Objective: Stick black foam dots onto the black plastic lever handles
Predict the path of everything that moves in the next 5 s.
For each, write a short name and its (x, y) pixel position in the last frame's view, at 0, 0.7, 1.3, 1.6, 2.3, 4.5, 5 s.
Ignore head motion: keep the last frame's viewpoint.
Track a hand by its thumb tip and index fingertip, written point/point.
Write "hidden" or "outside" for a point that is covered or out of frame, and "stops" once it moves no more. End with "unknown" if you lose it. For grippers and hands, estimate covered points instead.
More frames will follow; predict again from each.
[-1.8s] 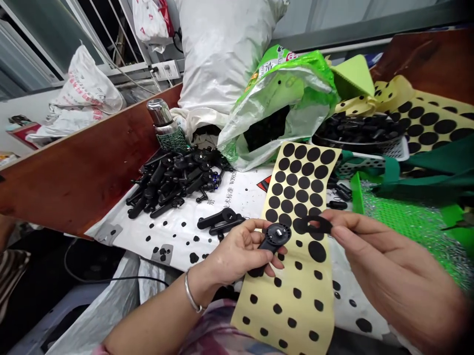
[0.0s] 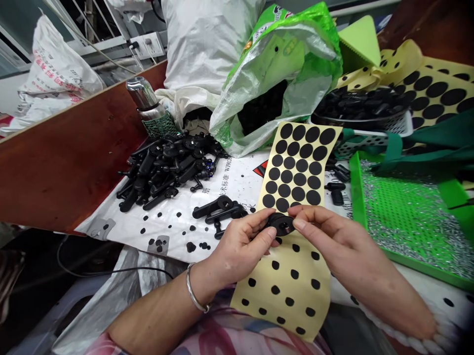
black plastic lever handle: (271, 226) (266, 227) (271, 230) (244, 225) (219, 194) (214, 200) (214, 200)
black foam dot: (284, 225) (275, 222) (277, 229) (254, 227) hidden hidden hidden
black plastic lever handle: hidden hidden hidden hidden hidden (194, 166) (234, 203)
black foam dot: hidden hidden hidden (269, 217) (267, 218) hidden (291, 220)
left hand: (278, 229)/(280, 209) (275, 210)/(280, 209) (278, 221)/(277, 217) (248, 211)/(247, 215) (230, 191)/(217, 179) (205, 173)/(204, 171) (240, 203)/(243, 187)
right hand: (292, 217)/(294, 224) (287, 218)/(281, 221) (274, 235)/(273, 224) (293, 216)/(281, 219) (269, 214)/(267, 219) unknown

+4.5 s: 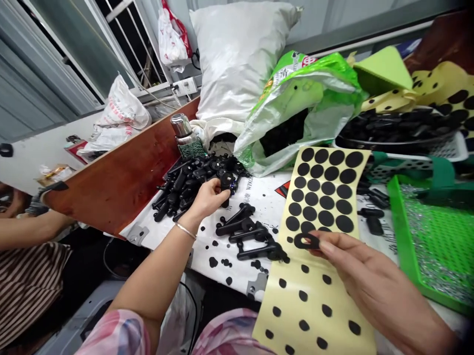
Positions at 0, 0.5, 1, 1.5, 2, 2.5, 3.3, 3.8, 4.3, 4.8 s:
black plastic lever handle: (221, 184) (260, 221) (287, 242) (293, 249) (293, 249) (293, 245) (290, 251) (289, 252) (291, 250) (256, 228)
black foam dot: hidden (319, 245) (316, 250) (306, 248) (305, 247) (304, 247) (304, 242) (300, 246) (300, 248) hidden
left hand: (230, 192)/(229, 190) (265, 223)/(267, 208) (298, 265)/(301, 228) (305, 272)/(309, 231) (306, 264)/(308, 232) (303, 255)/(302, 231) (297, 237)/(306, 233) (302, 238)/(306, 236) (302, 246)/(304, 235) (262, 214)/(263, 213)

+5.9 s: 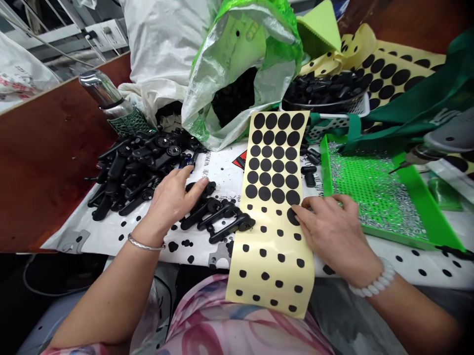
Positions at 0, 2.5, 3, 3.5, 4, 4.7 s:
black plastic lever handle: hidden (143, 199) (206, 212) (218, 223) stops
black foam dot: (294, 215) hidden (207, 222) (218, 223) (225, 219) (229, 221)
left hand: (209, 181)/(197, 169) (142, 207)/(140, 192) (201, 230)/(203, 196) (221, 244)/(223, 200) (224, 237)/(230, 203) (227, 230)/(233, 206)

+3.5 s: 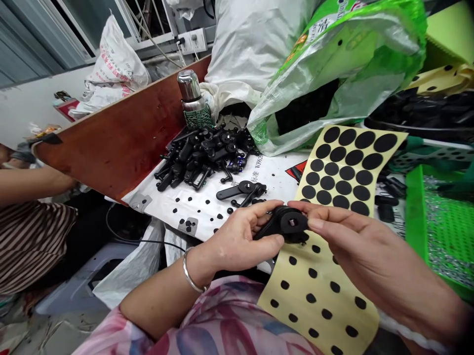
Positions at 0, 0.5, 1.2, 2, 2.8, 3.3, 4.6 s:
black plastic lever handle: (275, 225) (276, 225) (278, 227) (281, 227) (281, 225) (282, 225) (243, 200)
black foam dot: (293, 224) (294, 223) (294, 226) (294, 226) (293, 223) (293, 226) (251, 195)
left hand: (287, 245)/(285, 204) (293, 240)/(298, 209) (293, 234)/(298, 212) (287, 229)/(289, 210) (289, 229)/(293, 209) (290, 228)/(293, 212) (335, 248)/(329, 215)
right hand: (303, 215)/(298, 220) (304, 216)/(301, 225) (302, 217)/(301, 229) (307, 222)/(306, 229) (311, 218)/(320, 214) (305, 222)/(298, 217) (354, 217)/(344, 216)

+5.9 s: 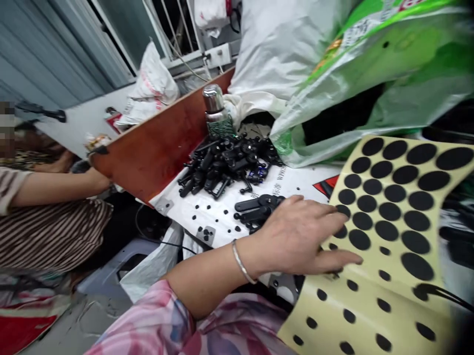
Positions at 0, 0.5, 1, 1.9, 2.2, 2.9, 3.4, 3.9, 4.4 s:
black plastic lever handle: hidden (218, 174) (280, 220) (297, 237) (300, 239) (301, 241) (302, 242) (302, 238) (302, 238)
left hand: (355, 257)/(336, 222) (227, 185)/(231, 176) (284, 231)/(286, 203) (320, 264)/(312, 216) (323, 266)/(320, 220) (323, 265)/(325, 225) (325, 266)/(329, 229) (321, 250)/(324, 224) (312, 247)/(319, 224)

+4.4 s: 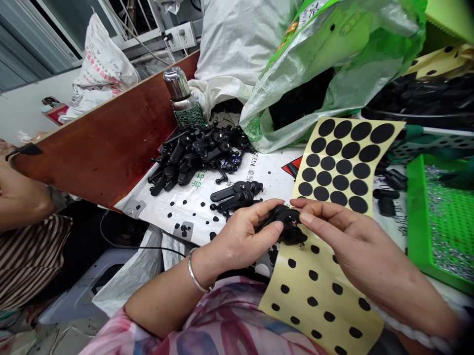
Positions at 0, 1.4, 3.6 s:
black plastic lever handle: (274, 218) (233, 184) (236, 189)
black foam dot: (289, 216) (240, 179) (253, 187)
left hand: (282, 225)/(287, 202) (243, 182)/(241, 167) (194, 145)/(195, 139)
right hand: (295, 210)/(297, 222) (338, 223)/(334, 218) unknown

